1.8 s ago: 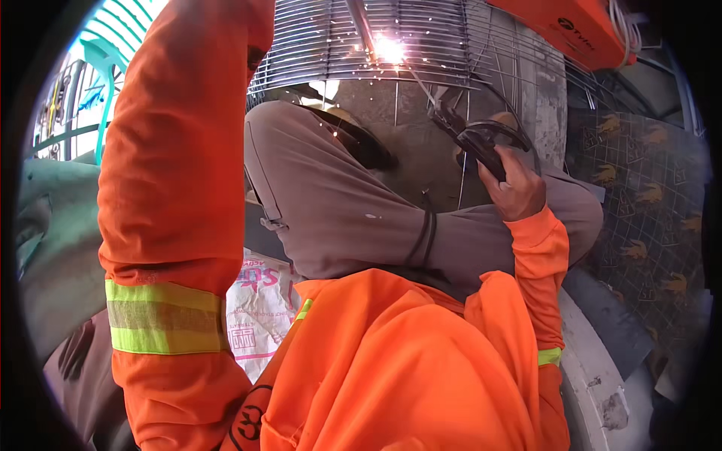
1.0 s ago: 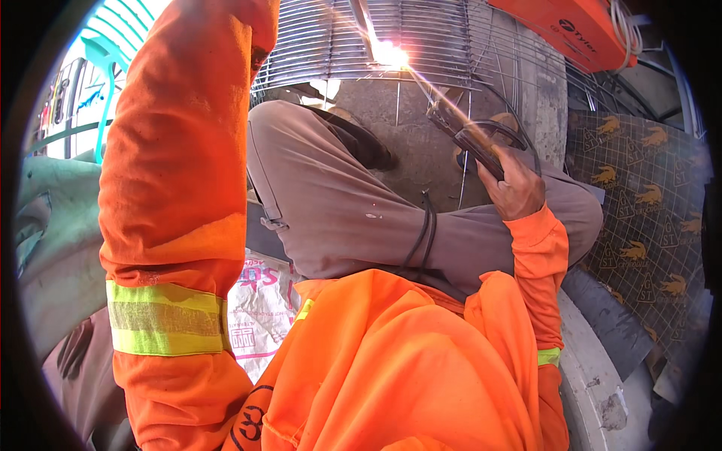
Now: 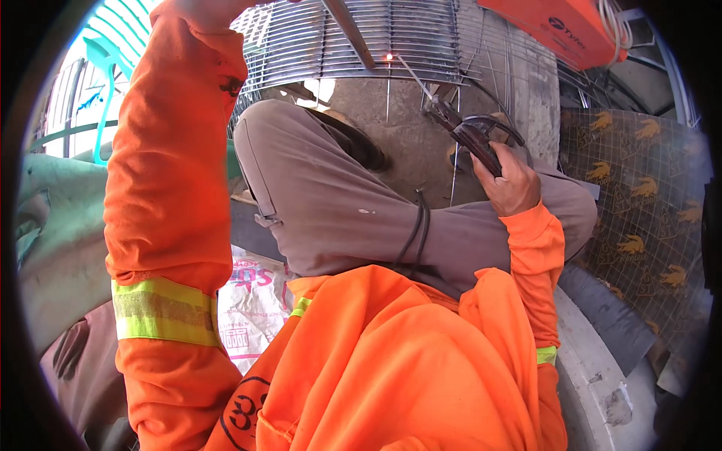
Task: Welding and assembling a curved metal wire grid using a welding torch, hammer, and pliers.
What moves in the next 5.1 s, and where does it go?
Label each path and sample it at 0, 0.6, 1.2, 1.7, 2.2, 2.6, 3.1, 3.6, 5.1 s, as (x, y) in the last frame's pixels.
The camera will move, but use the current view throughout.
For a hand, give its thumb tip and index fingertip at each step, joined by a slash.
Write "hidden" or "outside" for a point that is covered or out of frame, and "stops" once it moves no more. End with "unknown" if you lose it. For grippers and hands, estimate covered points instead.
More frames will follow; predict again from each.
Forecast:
black welding electrode holder: (465, 133) (471, 130) (474, 129) (474, 129) (472, 127) (510, 112) (487, 125) (482, 122) (482, 132)
T-shaped steel hammer: (344, 23) (352, 19) (358, 16) (367, 17) (336, 14) (351, 19) (347, 60) (385, 33) (372, 16)
left hand: outside outside outside outside outside outside (344, 55)/(347, 28) (374, 43)/(359, 20) outside
right hand: (480, 159)/(491, 145) (481, 158)/(494, 142) (484, 156)/(495, 144) (483, 156)/(494, 144) (483, 155)/(496, 142) (486, 138)/(502, 137) (458, 151)/(475, 146) stops

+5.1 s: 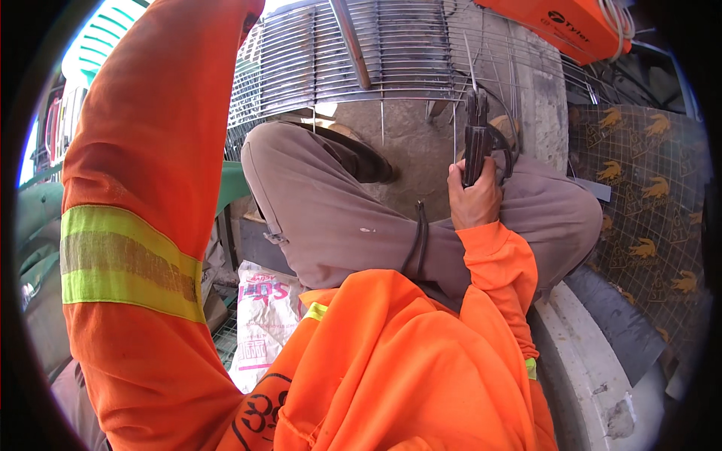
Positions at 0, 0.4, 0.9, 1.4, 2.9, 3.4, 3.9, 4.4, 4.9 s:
T-shaped steel hammer: (347, 34) (341, 34) (344, 29) (372, 21) (367, 28) (376, 27) stops

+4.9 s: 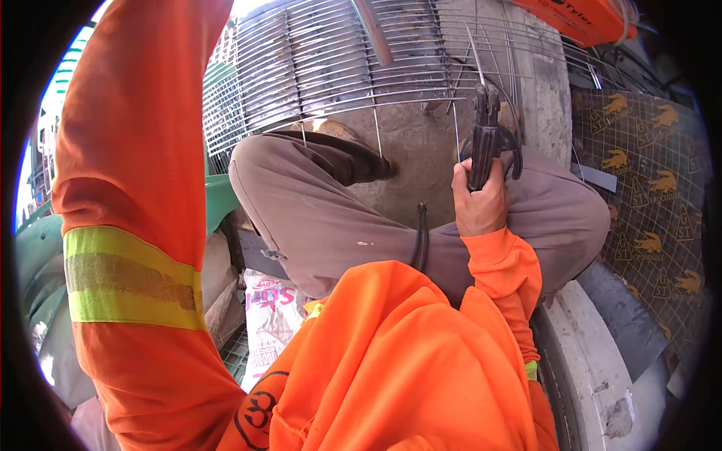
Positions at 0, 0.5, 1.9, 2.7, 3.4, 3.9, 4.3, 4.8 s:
black welding electrode holder: (485, 138) (488, 137) (486, 130) (486, 130) (495, 166) (470, 173) (457, 174) (453, 170)
T-shaped steel hammer: (371, 25) hidden (339, 182) (335, 166) (282, 145) (274, 121) (276, 110) (278, 90)
right hand: (459, 166)/(476, 162) (464, 166)/(475, 167) (462, 162)/(478, 156) (461, 161)/(479, 154) (491, 191)/(506, 186) (479, 196)/(492, 180) (471, 195)/(484, 181) (468, 195)/(480, 182)

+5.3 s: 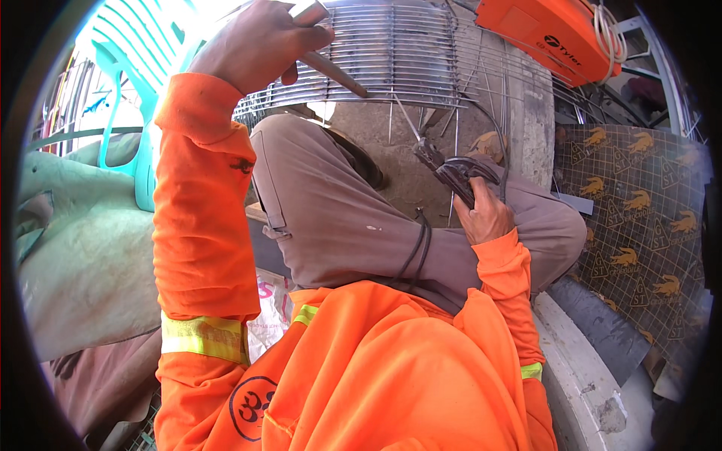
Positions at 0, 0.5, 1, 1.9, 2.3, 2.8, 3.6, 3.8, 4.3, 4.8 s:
black welding electrode holder: (448, 173) (448, 173) (451, 168) (461, 166) (457, 169) (456, 169) (455, 171) (459, 172) stops
T-shaped steel hammer: (323, 64) (333, 63) (338, 48) (336, 44) (342, 43) (347, 44) (345, 43) (352, 43) stops
left hand: (302, 54)/(313, 41) (321, 44)/(326, 38) (337, 15)/(330, 22) (322, 10)/(320, 18) (336, 6)/(327, 16) (338, 9)/(332, 16) (341, 8)/(336, 15) stops
right hand: (459, 197)/(472, 185) (459, 197)/(472, 186) (462, 193)/(472, 179) (471, 189)/(482, 175) stops

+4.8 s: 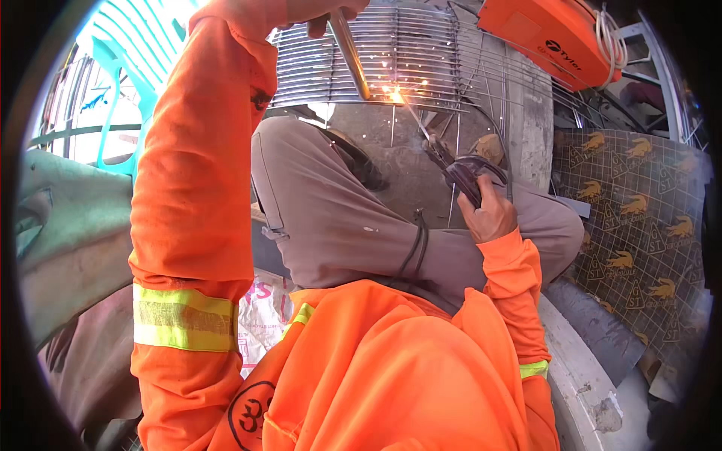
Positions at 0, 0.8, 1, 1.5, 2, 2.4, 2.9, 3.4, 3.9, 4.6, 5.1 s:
black welding electrode holder: (457, 173) (453, 172) (458, 169) (451, 170) (489, 156) (491, 157) (490, 158) (481, 151) (474, 149) (507, 150) (575, 154)
T-shaped steel hammer: (347, 47) (346, 47) (348, 50) (349, 51) (304, 67) (297, 69) (316, 104) (339, 110) (344, 113) (329, 122) (350, 154)
left hand: (340, 12)/(334, 17) (341, 14)/(332, 23) (343, 8)/(336, 20) (348, 15)/(338, 22) (320, 30)/(306, 41) (293, 49)/(275, 63) (309, 113)/(294, 111) (318, 131)/(304, 127) (328, 130)/(312, 127) (337, 146)/(317, 138) (373, 211)/(362, 187)
right hand: (463, 196)/(475, 181) (461, 195)/(473, 180) (464, 195)/(476, 180) (461, 196)/(472, 180) (473, 175)/(486, 178) (478, 172)/(489, 180) (476, 175)/(488, 179) (472, 173)/(484, 173) (473, 173)/(483, 171) (491, 169)/(499, 167) (548, 145)/(555, 147)

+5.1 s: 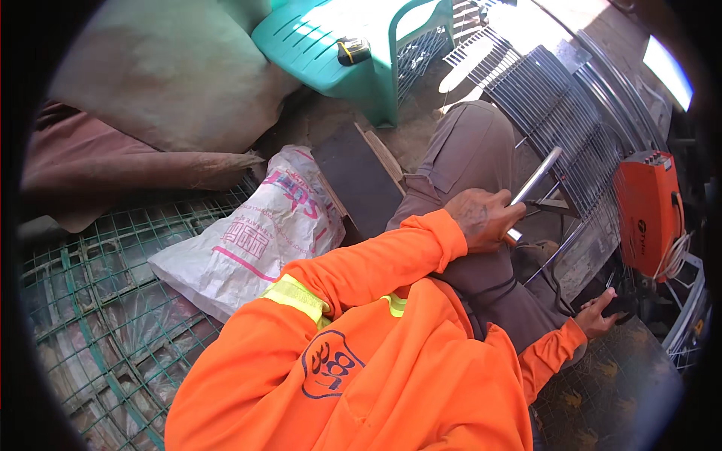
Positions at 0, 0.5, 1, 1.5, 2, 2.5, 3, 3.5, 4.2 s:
black welding electrode holder: (618, 306) (565, 364) (531, 304) (528, 297) hidden hidden hidden hidden hidden
T-shaped steel hammer: (528, 189) (501, 162) (500, 140) (507, 135) (532, 214) (514, 285) (546, 318) (570, 316) (576, 291)
left hand: (504, 238)/(515, 217) (473, 191)/(476, 184) (475, 205)/(470, 174) (482, 197)/(473, 170) (500, 244)/(507, 223) (537, 209)/(546, 177) (461, 14)/(451, 18) outside/(453, 4) (578, 301)/(565, 280)
right hand: (611, 288)/(610, 292) (573, 350)/(567, 357) (532, 310)/(530, 318) (521, 308)/(531, 315) (564, 331)/(571, 333) (512, 311)/(520, 307) (531, 330)/(523, 336) (548, 336)/(538, 333) (561, 342)/(577, 322)

